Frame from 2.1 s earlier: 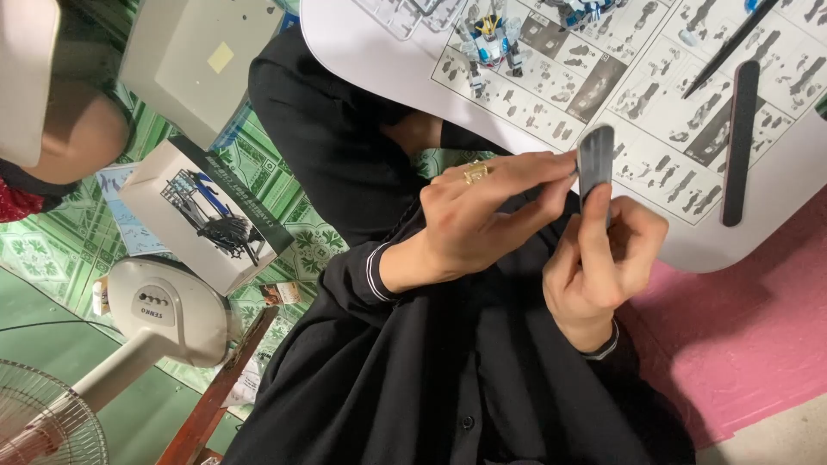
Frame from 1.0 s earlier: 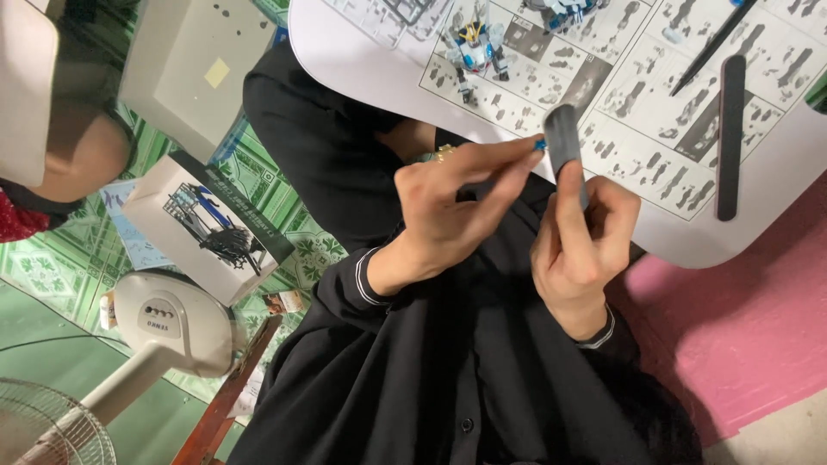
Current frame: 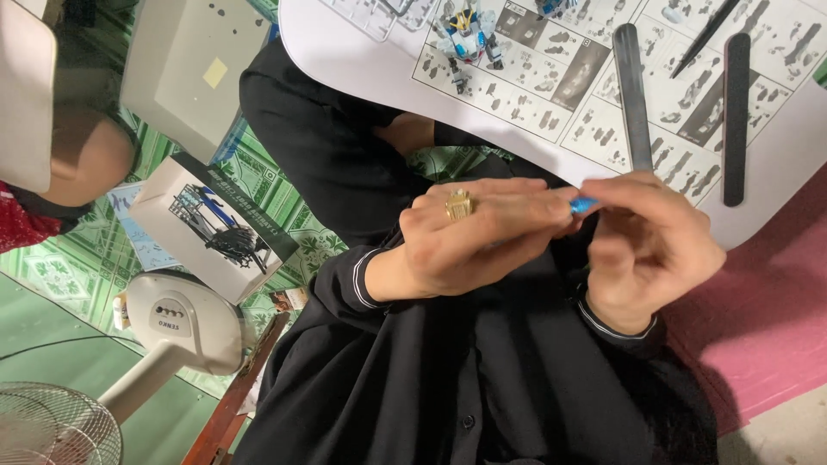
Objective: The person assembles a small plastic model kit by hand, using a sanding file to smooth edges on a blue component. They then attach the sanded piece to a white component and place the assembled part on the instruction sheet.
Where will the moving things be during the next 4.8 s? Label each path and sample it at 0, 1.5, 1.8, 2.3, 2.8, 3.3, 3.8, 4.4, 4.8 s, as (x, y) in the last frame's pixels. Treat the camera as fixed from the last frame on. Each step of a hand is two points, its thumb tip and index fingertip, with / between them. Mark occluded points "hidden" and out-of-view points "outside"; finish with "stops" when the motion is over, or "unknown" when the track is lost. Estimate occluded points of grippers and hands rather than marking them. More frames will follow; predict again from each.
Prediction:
black sanding file: (735, 120) (735, 120) (735, 120) (735, 120) (735, 120) (735, 120) (737, 99) (767, 102) (659, 195)
small blue plastic piece: (583, 205) (588, 241) (583, 233) (557, 205) (536, 98) hidden hidden outside outside
small blue plastic piece: outside outside outside outside outside outside outside (728, 137) (559, 212)
left hand: (567, 217)/(561, 203) (565, 258)/(566, 238) (556, 253)/(560, 230) (535, 215)/(539, 198) (522, 111)/(526, 104) outside outside (714, 165)/(749, 129) (560, 230)/(565, 195)
right hand: (601, 249)/(592, 183) (587, 256)/(602, 222) (588, 246)/(595, 217) (551, 205)/(559, 191) (620, 116)/(623, 105) (665, 104)/(674, 89) (736, 106)/(761, 81) (759, 117)/(790, 88) (665, 222)/(675, 157)

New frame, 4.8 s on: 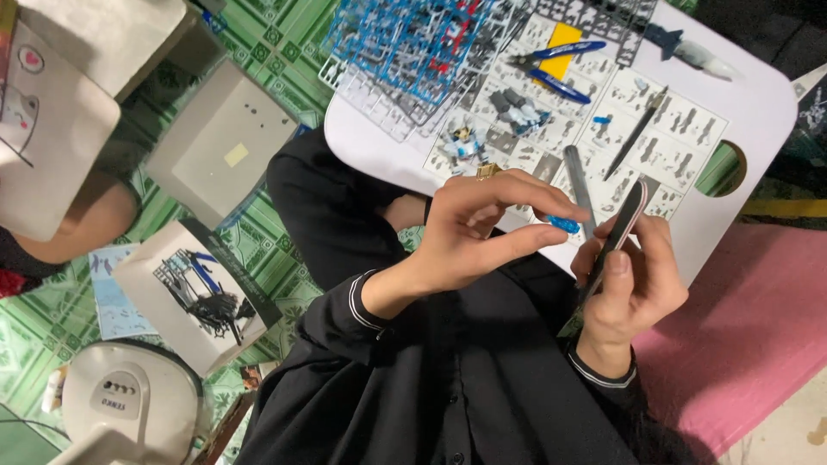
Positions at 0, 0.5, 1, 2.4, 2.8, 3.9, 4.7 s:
grey sanding file: (581, 196) (581, 196) (581, 196) (581, 196) (581, 196) (589, 198) (547, 252)
black sanding file: (614, 240) (578, 273) (569, 263) (568, 260) (574, 265) (641, 222) (641, 222)
small blue plastic piece: (563, 225) (539, 254) (554, 243) (561, 236) (559, 230) (516, 208) (533, 219)
left hand: (563, 240)/(566, 215) (531, 262)/(534, 240) (545, 255)/(544, 231) (548, 244)/(549, 229) (550, 240)/(547, 224) (509, 208)/(514, 200) (525, 225)/(527, 210)
right hand: (621, 252)/(619, 216) (569, 293)/(587, 255) (563, 285)/(569, 251) (560, 279)/(568, 245) (568, 280)/(574, 246) (592, 206)/(597, 175) (555, 259)/(552, 237)

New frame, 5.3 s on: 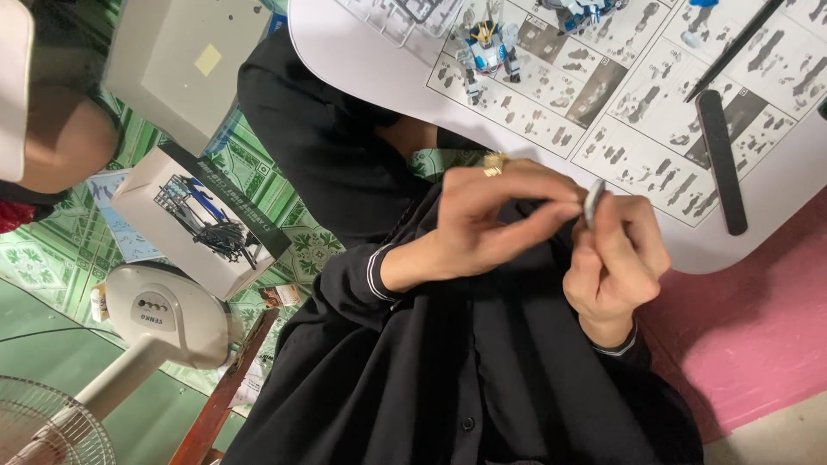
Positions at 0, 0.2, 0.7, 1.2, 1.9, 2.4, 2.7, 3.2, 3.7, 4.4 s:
grey sanding file: (592, 213) (588, 210) (589, 190) (596, 190) (594, 194) (596, 195) (634, 215) (626, 315) (591, 285) (696, 257)
left hand: (574, 218)/(580, 197) (571, 205)/(581, 185) (580, 179)/(596, 140) (589, 175)/(604, 139) (586, 183)/(615, 142) (591, 182)/(623, 145) (594, 148)/(610, 134) (598, 238)/(616, 223) (600, 245)/(607, 229) (593, 258)/(611, 245)
right hand: (593, 220)/(600, 188) (585, 223)/(597, 189) (608, 189)/(621, 138) (616, 183)/(634, 136) (613, 184)/(630, 133) (611, 185)/(628, 139) (643, 206)/(668, 153) (593, 262)/(640, 238) (577, 279)/(621, 222) (615, 247)/(628, 226)

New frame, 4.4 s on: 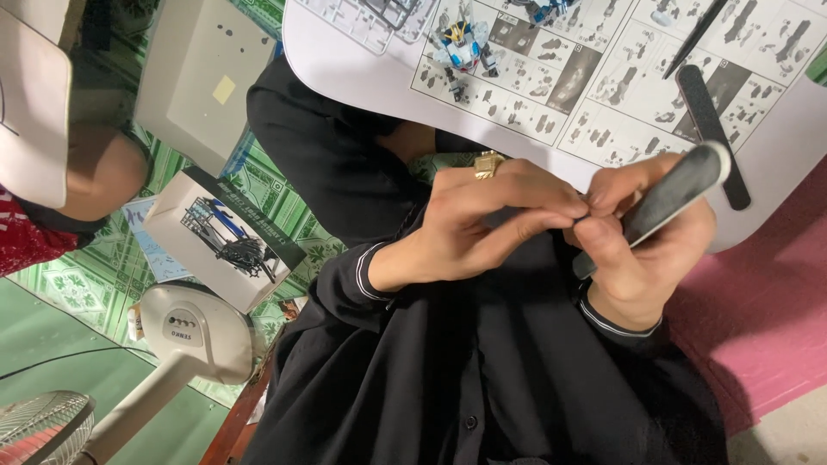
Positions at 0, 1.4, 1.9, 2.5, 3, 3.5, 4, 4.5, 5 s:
grey sanding file: (653, 209) (679, 253) (622, 251) (599, 242) (591, 238) (583, 236) (569, 216) (560, 206) (535, 176)
small blue plastic piece: hidden (587, 246) (585, 234) (580, 221) (578, 219) hidden hidden hidden hidden
left hand: (555, 220)/(573, 207) (567, 259)/(573, 235) (559, 247)/(566, 230) (564, 229)/(561, 214) (564, 223)/(560, 213) (551, 225)/(556, 210) (548, 205)/(548, 191) (537, 201)/(534, 186) (519, 182)/(523, 173)
right hand: (587, 214)/(603, 196) (595, 243)/(603, 233) (622, 269)/(688, 173) (596, 256)/(619, 213) (592, 256)/(612, 217) (586, 248)/(600, 215) (576, 228)/(590, 194) (565, 223)/(579, 183) (539, 192)/(548, 150)

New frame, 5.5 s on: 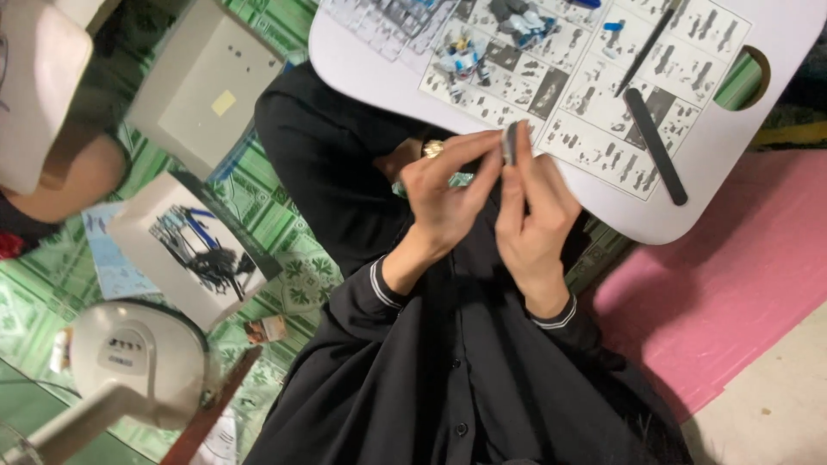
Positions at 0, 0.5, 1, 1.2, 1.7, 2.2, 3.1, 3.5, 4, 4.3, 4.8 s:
grey sanding file: (509, 152) (500, 161) (529, 132) (552, 108) (613, 100) (605, 98) (590, 103) (596, 101) (587, 98) (587, 99) (583, 86)
small blue plastic piece: hidden hidden (531, 105) (550, 92) (594, 60) (578, 67) (575, 55) (579, 57) (579, 65) (578, 71) (576, 71)
left hand: (502, 145)/(506, 140) (491, 145)/(494, 137) (517, 115)/(525, 103) (537, 102)/(549, 91) (584, 65)/(589, 53) (570, 70)/(578, 61) (571, 56)/(579, 51) (576, 61)/(582, 56) (576, 74)/(581, 58) (575, 81)/(581, 63) (573, 80)/(579, 63)
right hand: (513, 168)/(521, 127) (507, 181)/(510, 140) (534, 150)/(541, 109) (553, 130)/(563, 91) (606, 104)/(629, 70) (600, 96)/(612, 70) (590, 94)/(592, 69) (596, 95)/(600, 69) (587, 106)/(593, 78) (584, 110)/(596, 81) (577, 106)/(596, 71)

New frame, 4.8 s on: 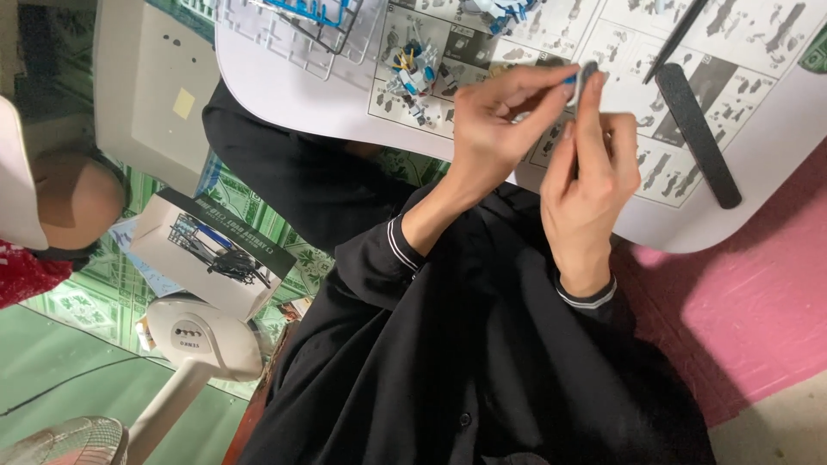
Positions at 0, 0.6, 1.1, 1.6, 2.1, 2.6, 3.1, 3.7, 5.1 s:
grey sanding file: (583, 98) (601, 97) (616, 92) (629, 78) (605, 100) (600, 105) (744, 103) (786, 102) (769, 153)
small blue plastic piece: (570, 80) (581, 80) hidden hidden hidden (592, 70) (586, 76) (608, 94) (583, 80)
left hand: (567, 93)/(574, 69) (573, 82)/(592, 65) (576, 81)/(584, 64) (569, 78)/(577, 64) (582, 77)/(586, 58) (589, 77)/(595, 53) (581, 90)/(593, 64) (600, 110)/(601, 89) (640, 204)/(648, 158)
right hand: (576, 120)/(599, 82) (587, 125)/(604, 74) (588, 130)/(608, 81) (596, 118)/(617, 64) (585, 136)/(596, 88) (585, 139)/(599, 89) (710, 129)/(757, 75) (763, 86)/(790, 46) (596, 92)/(594, 77)

